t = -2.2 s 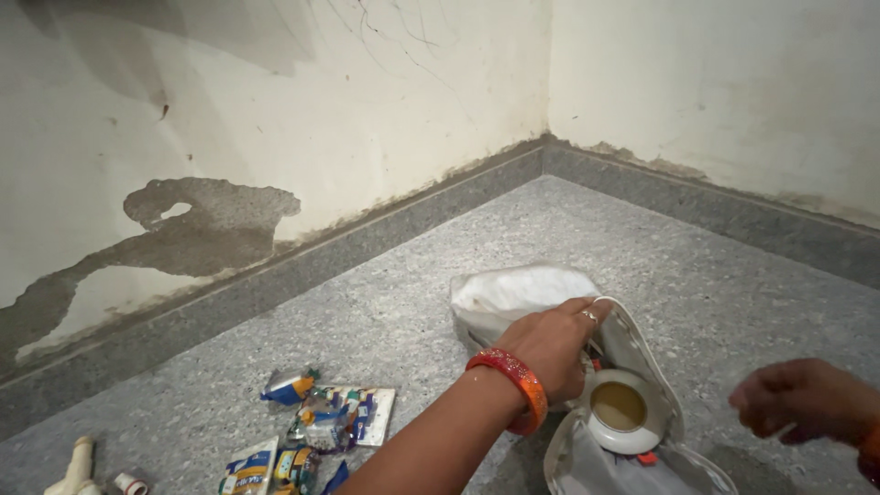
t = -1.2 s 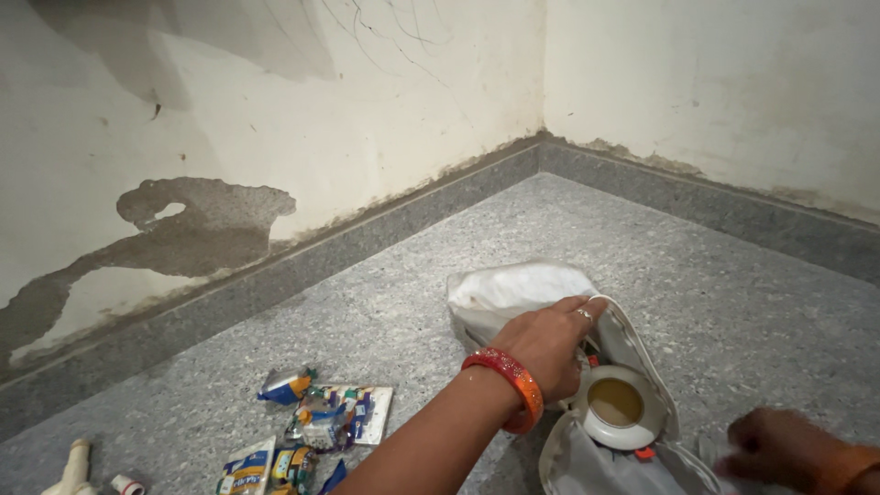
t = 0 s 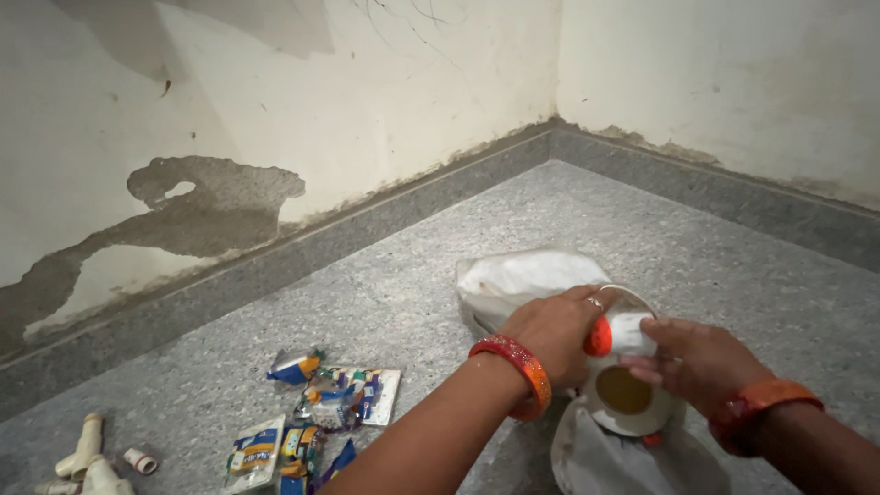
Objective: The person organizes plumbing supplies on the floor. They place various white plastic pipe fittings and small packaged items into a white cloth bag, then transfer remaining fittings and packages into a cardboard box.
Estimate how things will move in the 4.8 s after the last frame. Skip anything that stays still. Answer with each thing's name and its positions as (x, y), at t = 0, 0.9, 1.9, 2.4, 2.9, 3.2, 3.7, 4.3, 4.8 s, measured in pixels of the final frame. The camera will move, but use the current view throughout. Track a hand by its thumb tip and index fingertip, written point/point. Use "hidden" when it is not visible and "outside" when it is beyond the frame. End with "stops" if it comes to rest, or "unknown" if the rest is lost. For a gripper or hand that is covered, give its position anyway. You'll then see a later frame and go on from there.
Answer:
white cloth zipper bag: (564, 344) (583, 356) (591, 359) (589, 355) (579, 354) stops
white downlight with orange cap: hidden hidden (787, 415) (707, 362) (643, 377) (610, 354) (606, 346) (592, 326) (592, 326)
right hand: (644, 333)/(629, 336) (693, 355)/(692, 357) (835, 420)/(841, 382) (754, 350)/(741, 352) (686, 361)/(676, 362) (640, 370)/(641, 369) (633, 347)/(629, 358) (688, 454)/(697, 464) outside

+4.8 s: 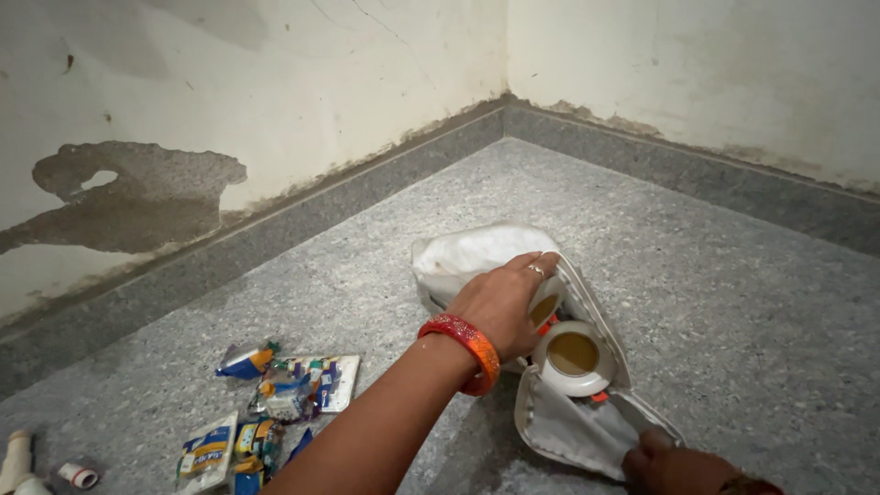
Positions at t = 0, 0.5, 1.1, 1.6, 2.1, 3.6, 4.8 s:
white cloth zipper bag: (523, 327) (526, 326) (516, 311) (527, 280) (558, 220) (617, 293) (639, 393)
white LED bulb: hidden (601, 380) (546, 320) hidden hidden hidden hidden
left hand: (541, 328)/(555, 259) (542, 328)/(556, 257) (526, 318)/(544, 251) (498, 284)/(522, 231) (427, 137)/(431, 82) (554, 251)/(573, 189) (625, 319)/(656, 240)
right hand: (647, 489)/(644, 476) (596, 336)/(588, 370) (569, 354)/(579, 315) (637, 354)/(623, 330) (707, 68)/(708, 70) (710, 306)/(670, 305) outside

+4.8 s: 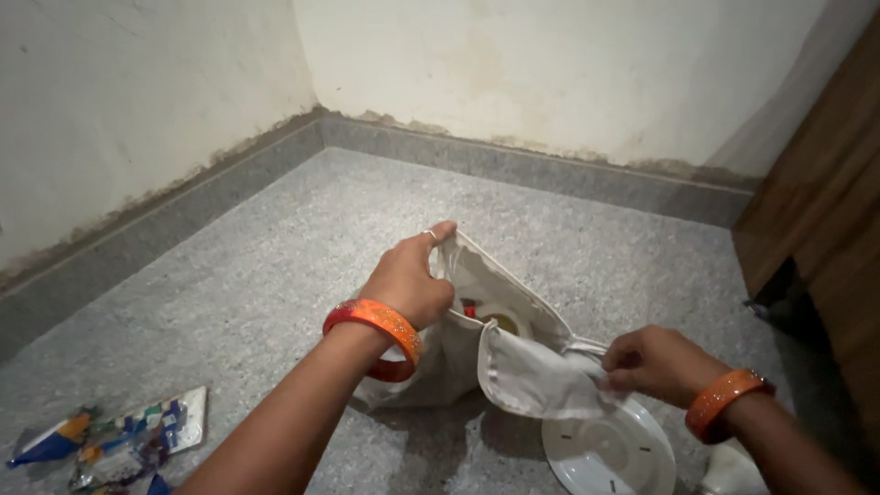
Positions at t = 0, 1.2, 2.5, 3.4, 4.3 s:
white cloth zipper bag: (461, 344) (452, 343) (433, 345) (445, 346) (464, 346)
round white plastic plate: (609, 447) (594, 453) (507, 296) (498, 317) (493, 309)
left hand: (432, 289)/(447, 223) (442, 296)/(451, 229) (451, 292)/(450, 224) (449, 287)/(461, 218) (444, 287)/(458, 216)
right hand: (601, 381)/(606, 377) (600, 438)/(634, 405) (538, 308)/(542, 296) (515, 323)/(526, 306) (703, 472)/(737, 446)

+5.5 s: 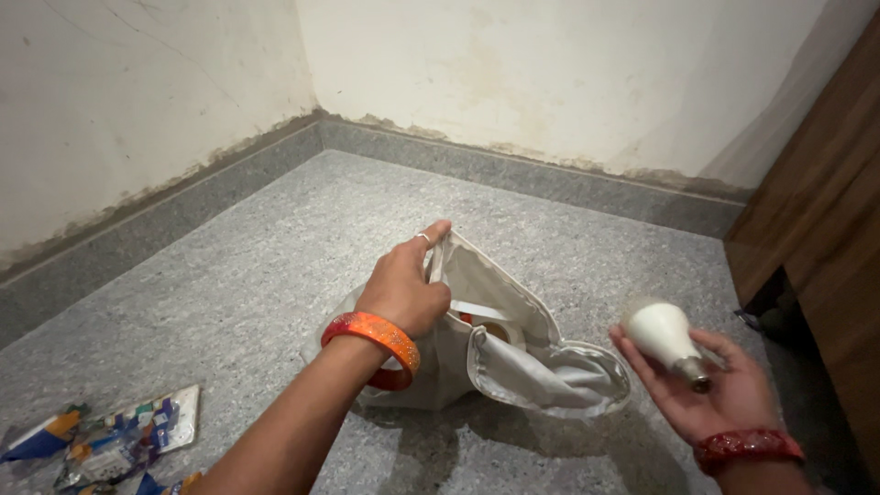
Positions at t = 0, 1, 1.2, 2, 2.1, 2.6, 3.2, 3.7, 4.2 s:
white cloth zipper bag: (451, 344) (428, 349) (420, 345) (348, 302) (335, 296) (321, 260) (304, 255) (305, 266) (294, 295)
white LED bulb: (665, 340) (485, 302) (457, 279) (349, 245) hidden hidden hidden hidden hidden
left hand: (431, 290)/(442, 222) (425, 291)/(435, 224) (415, 284)/(421, 222) (192, 189)/(254, 160) (181, 180)/(248, 155) (212, 228)/(263, 199) (261, 280)/(266, 267) (277, 242)/(265, 259) (257, 168)/(269, 188)
right hand: (690, 334)/(657, 328) (499, 289)/(491, 293) (458, 275)/(470, 275) (438, 286)/(454, 277) (421, 258)/(435, 260) (349, 238)/(361, 238) (250, 221)/(273, 228) (321, 223)/(314, 213) (294, 203)/(292, 212)

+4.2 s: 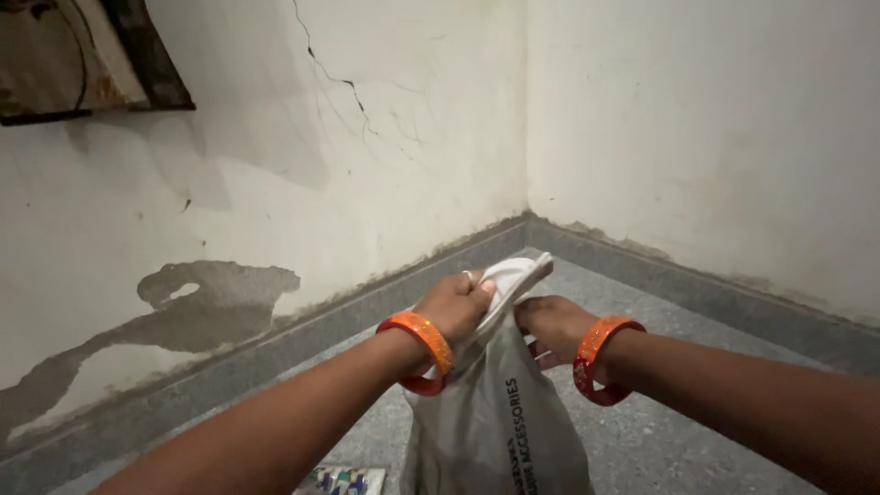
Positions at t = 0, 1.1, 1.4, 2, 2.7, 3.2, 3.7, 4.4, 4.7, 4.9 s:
white cloth zipper bag: (498, 406) (493, 388) (511, 402) (514, 394) (506, 400) (500, 404) (500, 391) (513, 396) stops
left hand: (491, 285)/(495, 300) (463, 309)/(472, 319) (515, 309)/(523, 278) (539, 315)/(537, 303) (528, 302)/(523, 288) (548, 299)/(541, 283) (497, 283)/(495, 270) (521, 279)/(510, 273) (529, 292)/(533, 288) (529, 289)/(542, 287)
right hand: (512, 317)/(506, 319) (532, 317)/(540, 326) (526, 312)/(528, 315) (542, 309)/(540, 295) (544, 315)/(544, 312) (539, 319)/(546, 319) (539, 321)/(548, 333) (541, 308)/(556, 316) (546, 306)/(553, 313) (552, 304)/(551, 306)

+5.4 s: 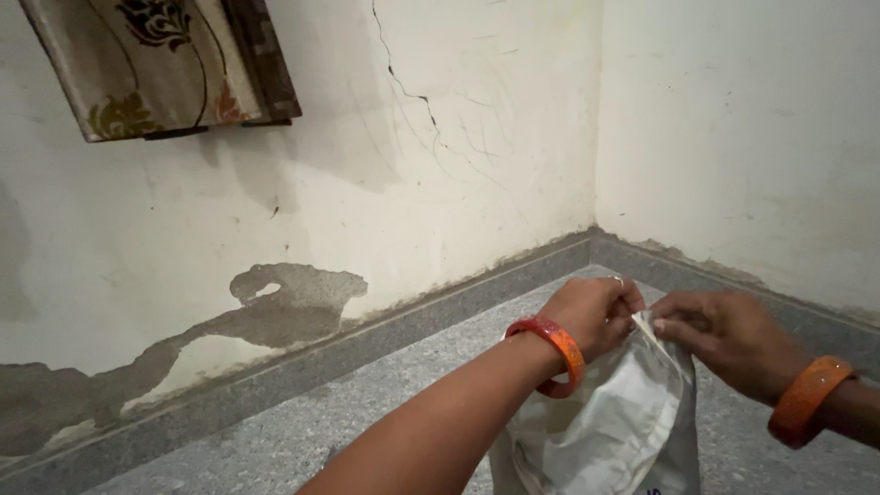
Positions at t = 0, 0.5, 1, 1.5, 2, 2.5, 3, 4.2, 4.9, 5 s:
white cloth zipper bag: (605, 419) (607, 423) (638, 427) (650, 427) (653, 430) (660, 435) (658, 440) (666, 446) (589, 424) (572, 409)
left hand: (627, 319)/(635, 312) (590, 315)/(602, 316) (607, 319)/(622, 309) (597, 324)/(610, 317) (602, 321)/(618, 308) (606, 350)/(623, 342) (588, 331)/(605, 323) (674, 405)/(601, 367) (541, 311)/(542, 312) (520, 300)/(521, 300)
right hand: (652, 325)/(650, 329) (664, 330)/(670, 336) (630, 328)/(645, 343) (677, 314)/(682, 318) (634, 331)/(636, 333) (685, 313)/(682, 311) (632, 340)/(624, 334) (635, 312)/(640, 308) (659, 392)/(644, 359) (663, 382)/(663, 377)

